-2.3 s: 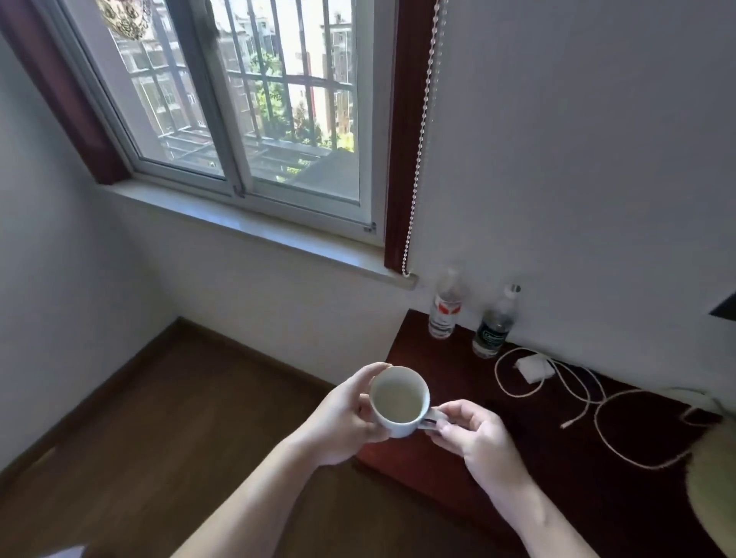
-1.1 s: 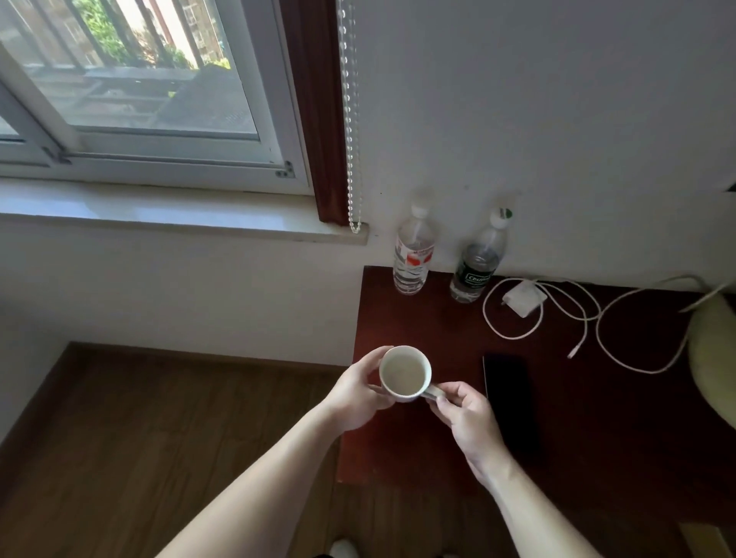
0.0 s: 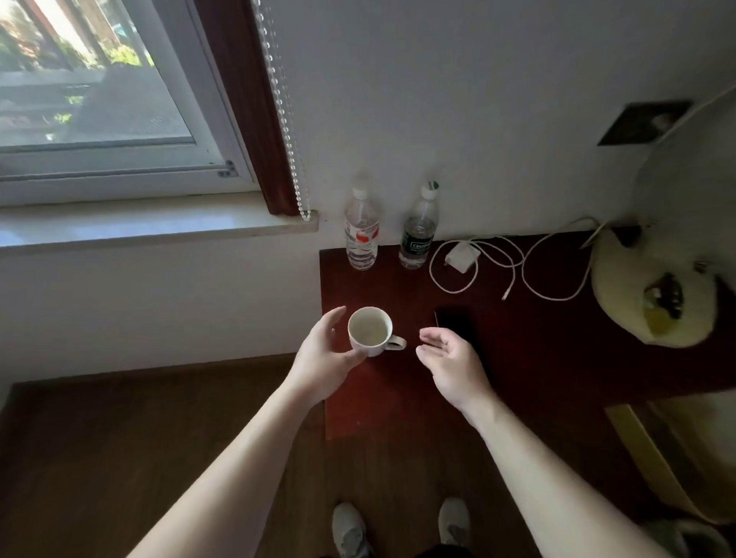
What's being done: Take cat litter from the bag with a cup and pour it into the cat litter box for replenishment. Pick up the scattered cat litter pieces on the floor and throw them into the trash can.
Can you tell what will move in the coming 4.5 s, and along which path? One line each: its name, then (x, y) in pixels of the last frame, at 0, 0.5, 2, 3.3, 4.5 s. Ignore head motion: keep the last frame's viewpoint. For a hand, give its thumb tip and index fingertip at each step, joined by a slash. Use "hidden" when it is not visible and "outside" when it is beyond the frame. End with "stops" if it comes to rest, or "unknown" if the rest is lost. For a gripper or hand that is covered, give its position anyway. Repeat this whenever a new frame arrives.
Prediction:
left hand: (367, 349)/(344, 305) (507, 358)/(488, 317) outside (618, 478)/(629, 468) (579, 428)/(587, 418)
right hand: (419, 348)/(419, 330) (576, 388)/(570, 356) outside (621, 487)/(633, 480) (600, 448)/(601, 446)

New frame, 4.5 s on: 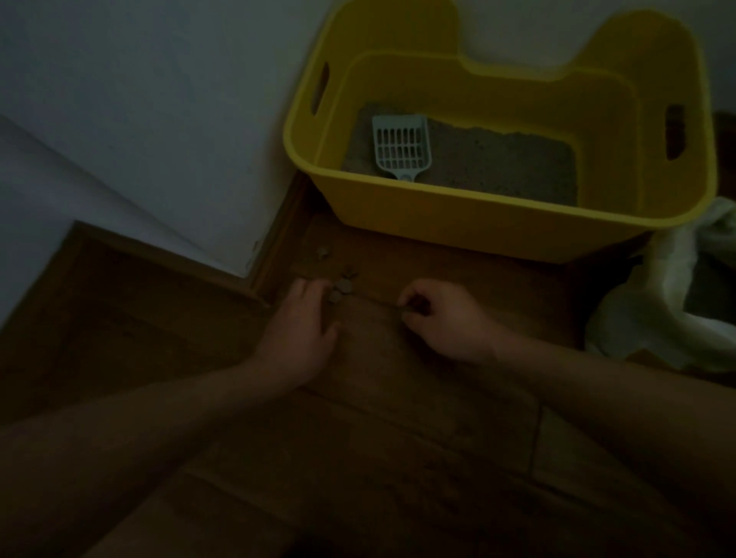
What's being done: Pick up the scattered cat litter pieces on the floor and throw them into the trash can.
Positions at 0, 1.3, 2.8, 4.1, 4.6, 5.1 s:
small gray cat litter clump: (323, 252) (325, 256) (364, 265) hidden hidden hidden
bunch of gray cat litter clumps: (342, 288) (366, 276) (417, 285) hidden hidden hidden
left hand: (339, 321)/(331, 280) (323, 263)/(324, 263) (371, 273)/(361, 266) unknown
right hand: (401, 311)/(396, 305) (358, 291)/(360, 280) (398, 292)/(392, 270) unknown

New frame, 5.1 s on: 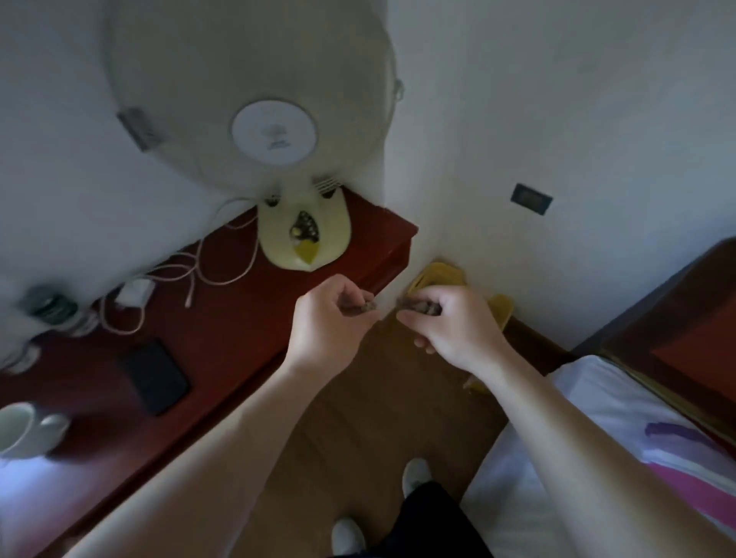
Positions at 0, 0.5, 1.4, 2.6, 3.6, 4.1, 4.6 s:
small gray cat litter clump: (366, 306) (184, 370) hidden hidden hidden hidden hidden
bunch of gray cat litter clumps: (420, 306) (238, 352) outside hidden hidden hidden hidden
left hand: (375, 312)/(362, 308) (198, 371)/(172, 380) unknown
right hand: (399, 310)/(399, 303) (219, 371)/(216, 362) outside unknown

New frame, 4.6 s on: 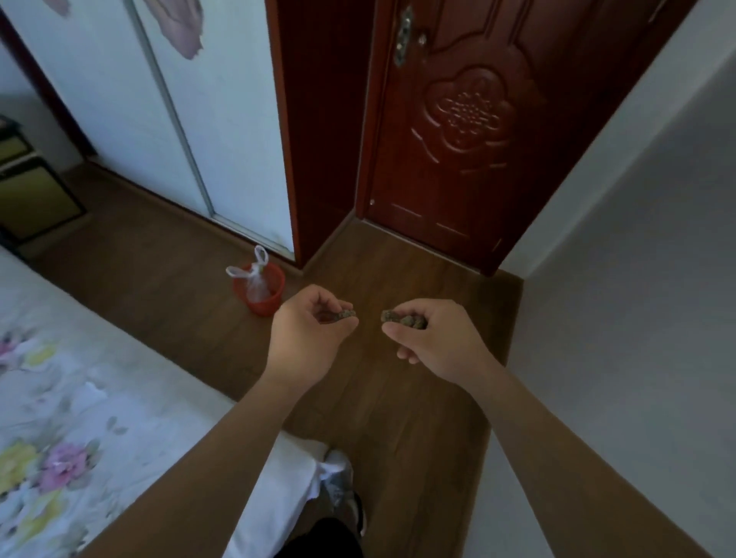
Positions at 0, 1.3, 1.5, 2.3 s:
small gray cat litter clump: (346, 314) (204, 150) (202, 164) (240, 265)
bunch of gray cat litter clumps: (405, 320) (239, 137) (235, 154) (252, 262)
left hand: (353, 319)/(341, 313) (209, 153)/(201, 150) (207, 168)/(200, 163) (246, 264)/(241, 264)
right hand: (383, 323)/(386, 318) (232, 141)/(234, 146) (229, 158)/(227, 160) (251, 264)/(248, 266)

